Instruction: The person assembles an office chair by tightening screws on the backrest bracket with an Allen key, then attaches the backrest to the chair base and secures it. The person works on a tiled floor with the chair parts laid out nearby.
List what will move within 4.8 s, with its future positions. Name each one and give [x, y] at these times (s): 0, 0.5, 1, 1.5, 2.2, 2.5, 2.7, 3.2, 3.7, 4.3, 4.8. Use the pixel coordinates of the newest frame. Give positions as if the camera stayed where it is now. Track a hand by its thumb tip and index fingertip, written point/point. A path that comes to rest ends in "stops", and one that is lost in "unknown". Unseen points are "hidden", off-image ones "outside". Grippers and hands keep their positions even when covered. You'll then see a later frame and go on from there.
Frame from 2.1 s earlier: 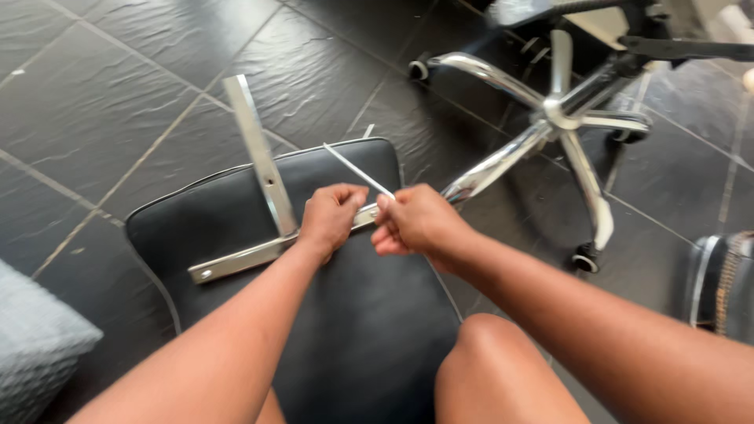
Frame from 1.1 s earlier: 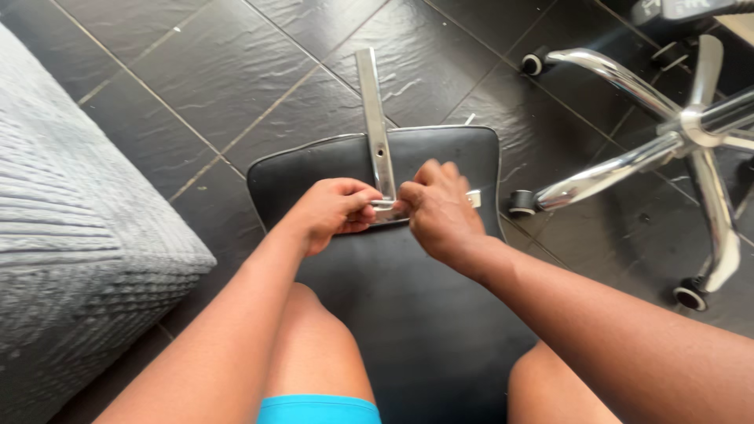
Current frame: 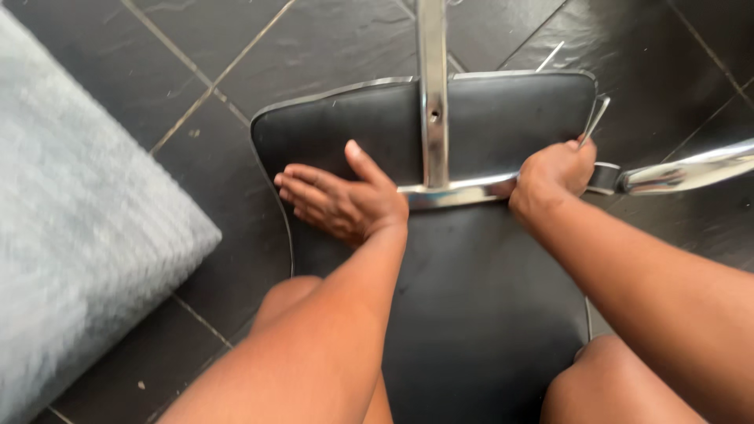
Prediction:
silver Allen key: [587, 135] [590, 151] [596, 184] [592, 166] [623, 160] [567, 163] [424, 237] [311, 306] [273, 276] [279, 274] hidden
black chair backrest with chrome bracket: [442, 277] [441, 267] [431, 280] [434, 269] [442, 266] [447, 295] [455, 300] [455, 300] [446, 314] [456, 290] [454, 309]
small silver screw: [357, 223] [357, 223] [357, 223] [357, 223] [357, 223] [357, 223] [357, 223] [357, 223] [336, 203] [334, 200] [331, 200]
left hand: [351, 141]/[283, 165] [364, 158]/[297, 170] [372, 162]/[305, 164] [368, 166]/[303, 174] [378, 157]/[303, 161] [349, 212]/[317, 187] [357, 242]/[340, 221] [294, 318]/[287, 319] [263, 279]/[261, 284] [268, 279]/[263, 288] [278, 261]/[287, 257]
right hand: [585, 136]/[580, 135] [577, 161]/[579, 157] [583, 189]/[590, 184] [579, 177]/[583, 171] [611, 162]/[586, 163] [554, 173]/[541, 179] [428, 255]/[426, 242] [393, 296]/[413, 254] [416, 273]/[441, 235] [460, 225]/[535, 177] [454, 228]/[524, 184]

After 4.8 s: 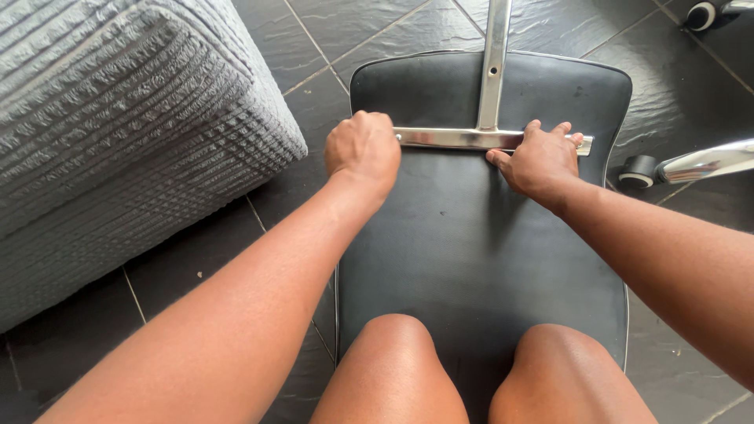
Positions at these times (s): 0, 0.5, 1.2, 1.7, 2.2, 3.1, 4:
silver Allen key: hidden hidden hidden [377, 117] [386, 117] hidden [428, 112]
black chair backrest with chrome bracket: [483, 224] [486, 227] [469, 197] stops
left hand: [376, 133]/[378, 140] [391, 124]/[385, 138] [392, 144]/[392, 165] [370, 104]/[360, 124] [386, 98]/[365, 130] [381, 97]/[386, 145] [379, 123]/[384, 124]
right hand: [487, 153]/[538, 129] [493, 161]/[537, 139] [397, 135]/[392, 139] [392, 112]/[389, 114] [399, 108]/[396, 114] [381, 99]/[377, 106] [451, 91]/[447, 97]

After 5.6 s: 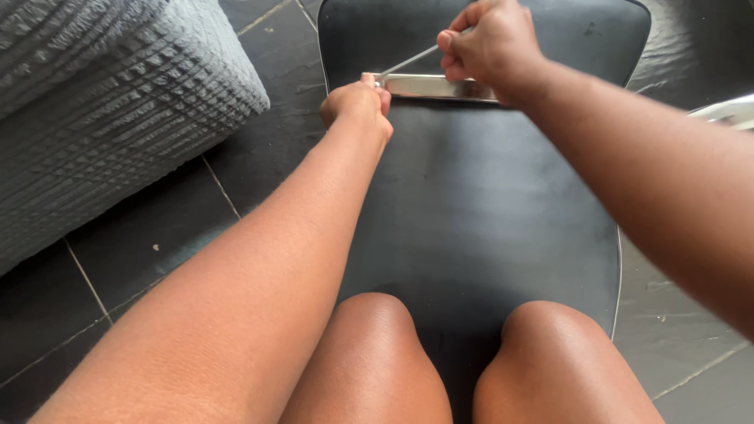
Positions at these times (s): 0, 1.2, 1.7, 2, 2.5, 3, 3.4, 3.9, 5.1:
silver Allen key: [424, 54] [405, 37] [410, 40] [421, 53] [427, 81] [423, 86] [422, 78] [424, 99] [429, 83]
small silver screw: [378, 82] [381, 86] hidden hidden hidden hidden hidden [376, 56] [376, 56]
left hand: [367, 73]/[374, 83] [370, 74]/[379, 82] [373, 69]/[380, 82] [377, 73]/[382, 86] [385, 52]/[392, 66] [365, 54]/[377, 65] [366, 65]/[375, 81] [397, 81]/[407, 83] [416, 59]/[440, 70]

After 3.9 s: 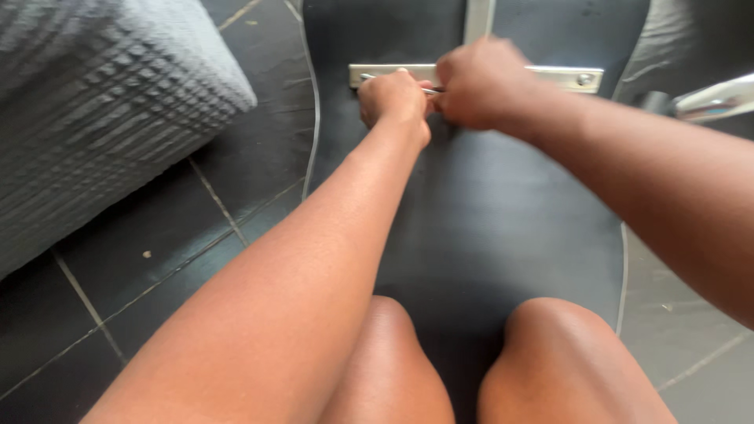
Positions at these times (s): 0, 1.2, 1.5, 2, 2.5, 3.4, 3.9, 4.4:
silver Allen key: [429, 90] [434, 73] [424, 76] [430, 73] [427, 73] [404, 69] [404, 70] [396, 88]
left hand: [401, 71]/[410, 74] [419, 50]/[443, 61] [410, 37]/[423, 49] [365, 49]/[382, 55] [360, 58]/[373, 62] [348, 46]/[363, 56] [341, 57]/[394, 54] [336, 57]/[388, 63]
right hand: [436, 100]/[454, 87] [449, 78]/[454, 74] [446, 89]/[446, 72] [446, 84]/[455, 80] [444, 79]/[454, 76] [427, 77]/[440, 73] [424, 81]/[444, 74] [415, 105]/[443, 93]

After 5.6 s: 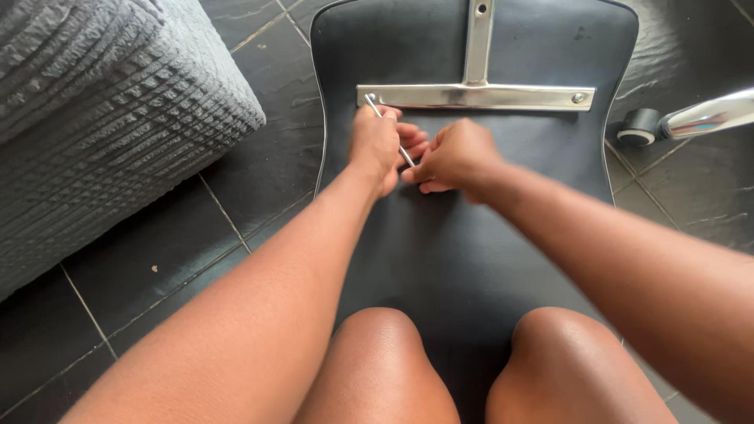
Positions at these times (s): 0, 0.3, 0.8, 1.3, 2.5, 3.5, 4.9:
silver Allen key: [394, 138] [375, 140] [376, 149] [354, 146] [345, 132] [331, 136] [336, 120]
black chair backrest with chrome bracket: [465, 188] [448, 184] [461, 194] [459, 184] [458, 192] [440, 190] [447, 198]
small silver screw: [372, 98] [351, 94] [367, 101] [366, 97] [364, 107] [358, 123] [366, 115]
left hand: [389, 110]/[396, 115] [388, 116]/[385, 126] [388, 141]/[380, 136] [389, 129]/[362, 137] [306, 145]/[318, 142] [323, 126]/[317, 122] [342, 117]/[323, 126]
right hand: [408, 176]/[425, 171] [457, 106]/[479, 88] [462, 109]/[494, 78] [462, 96]/[489, 73] [456, 101]/[481, 79] [450, 123]/[470, 95] [454, 127]/[470, 93]

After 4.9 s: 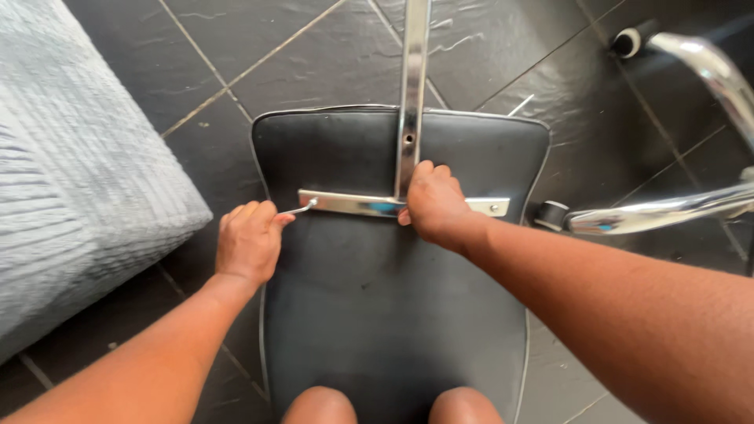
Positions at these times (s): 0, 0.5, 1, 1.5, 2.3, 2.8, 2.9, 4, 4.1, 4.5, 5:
silver Allen key: [280, 214] [289, 222] [314, 224] [350, 203] [350, 194] [274, 146] [247, 142] [282, 210] [284, 212] [333, 221] [349, 208]
black chair backrest with chrome bracket: [398, 283] [388, 275] [391, 273] [397, 269] [403, 260] [397, 257] [396, 261] [395, 264] [391, 262] [402, 260] [404, 254]
small silver screw: [313, 203] [306, 191] [302, 192] [300, 193] [303, 188] [297, 187] [299, 191] [306, 182] [299, 182] [305, 183] [304, 189]
left hand: [287, 211]/[268, 222] [294, 211]/[294, 235] [317, 198]/[336, 216] [329, 144]/[349, 155] [398, 189]/[391, 196] [262, 82]/[282, 111] [215, 97]/[245, 117] [296, 186]/[287, 205] [293, 186]/[293, 213] [300, 167]/[323, 177] [388, 242]/[376, 209]
right hand: [404, 212]/[419, 177] [397, 208]/[418, 171] [397, 206]/[414, 165] [399, 200]/[410, 164] [396, 193]/[411, 158] [397, 191]/[410, 163] [399, 192]/[411, 161] [398, 194]/[417, 154] stops

